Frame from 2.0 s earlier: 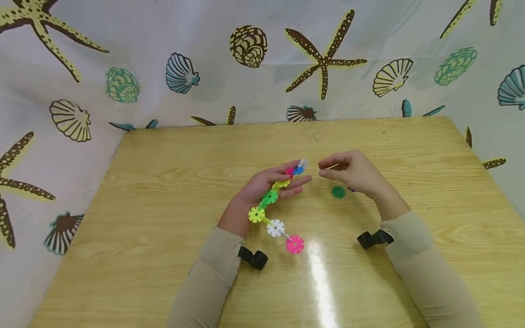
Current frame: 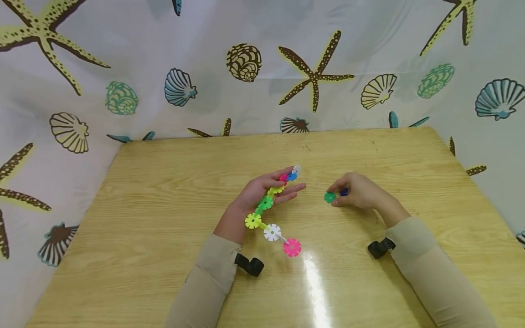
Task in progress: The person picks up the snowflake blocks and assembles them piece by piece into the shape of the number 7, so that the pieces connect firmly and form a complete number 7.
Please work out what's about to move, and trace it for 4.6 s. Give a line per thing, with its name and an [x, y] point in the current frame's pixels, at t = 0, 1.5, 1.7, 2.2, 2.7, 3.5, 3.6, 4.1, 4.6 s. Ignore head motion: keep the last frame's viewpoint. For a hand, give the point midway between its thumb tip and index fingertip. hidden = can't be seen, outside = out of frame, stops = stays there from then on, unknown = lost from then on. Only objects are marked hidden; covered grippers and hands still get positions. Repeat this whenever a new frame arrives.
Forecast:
green snowflake block: [330, 197] [325, 188] [322, 187] [319, 185] [314, 180] [308, 173] stops
right hand: [310, 193] [307, 182] [306, 182] [303, 180] [300, 175] [295, 169] stops

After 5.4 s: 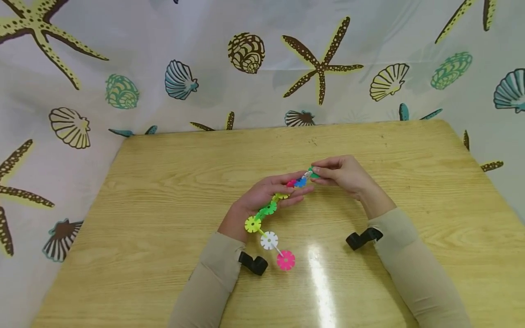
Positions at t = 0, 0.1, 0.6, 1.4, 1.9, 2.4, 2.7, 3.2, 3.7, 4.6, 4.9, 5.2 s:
dark blue snowflake block: [351, 191] [351, 191] [351, 191] [351, 191] [351, 191] [351, 189] [351, 189] [353, 189] [351, 186] [340, 179] [336, 176] [332, 174]
right hand: [295, 167] [295, 167] [303, 165] [315, 170] [323, 180] [326, 184] [326, 186] [326, 187] [328, 182] [320, 175] [317, 173] [314, 171]

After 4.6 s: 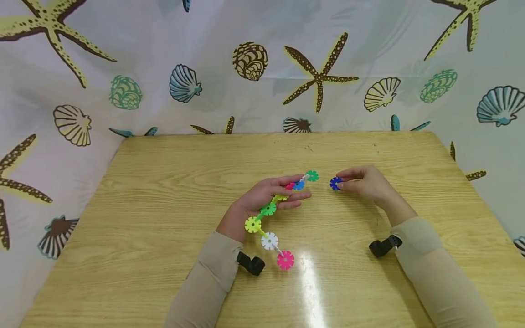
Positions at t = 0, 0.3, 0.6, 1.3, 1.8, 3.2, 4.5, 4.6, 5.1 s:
multicolored snowflake block chain: [269, 209] [268, 208] [269, 208] [268, 209] [271, 211] [275, 214] [276, 206] [277, 206] [276, 187]
green snowflake block: [312, 176] [311, 175] [312, 175] [312, 176] [317, 180] [320, 184] [329, 182] [330, 183] [336, 187]
dark blue snowflake block: [336, 183] [332, 180] [328, 177] [323, 174] [326, 177] [326, 180] [337, 181] [338, 182] [345, 188]
left hand: [283, 181] [282, 181] [282, 181] [282, 182] [285, 185] [287, 185] [276, 193] [275, 192] [274, 180]
right hand: [316, 180] [314, 177] [311, 175] [306, 172] [307, 174] [306, 176] [315, 177] [317, 177] [324, 184]

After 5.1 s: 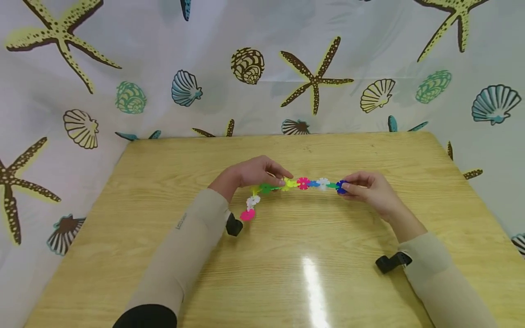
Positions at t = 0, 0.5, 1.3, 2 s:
multicolored snowflake block chain: [274, 187] [287, 165] [304, 169] [306, 171]
green snowflake block: [332, 186] [322, 195] [317, 218] [316, 222]
dark blue snowflake block: [341, 187] [330, 202] [321, 225] [319, 229]
left hand: [272, 180] [279, 168] [294, 173] [296, 172]
right hand: [321, 183] [312, 196] [304, 221] [302, 223]

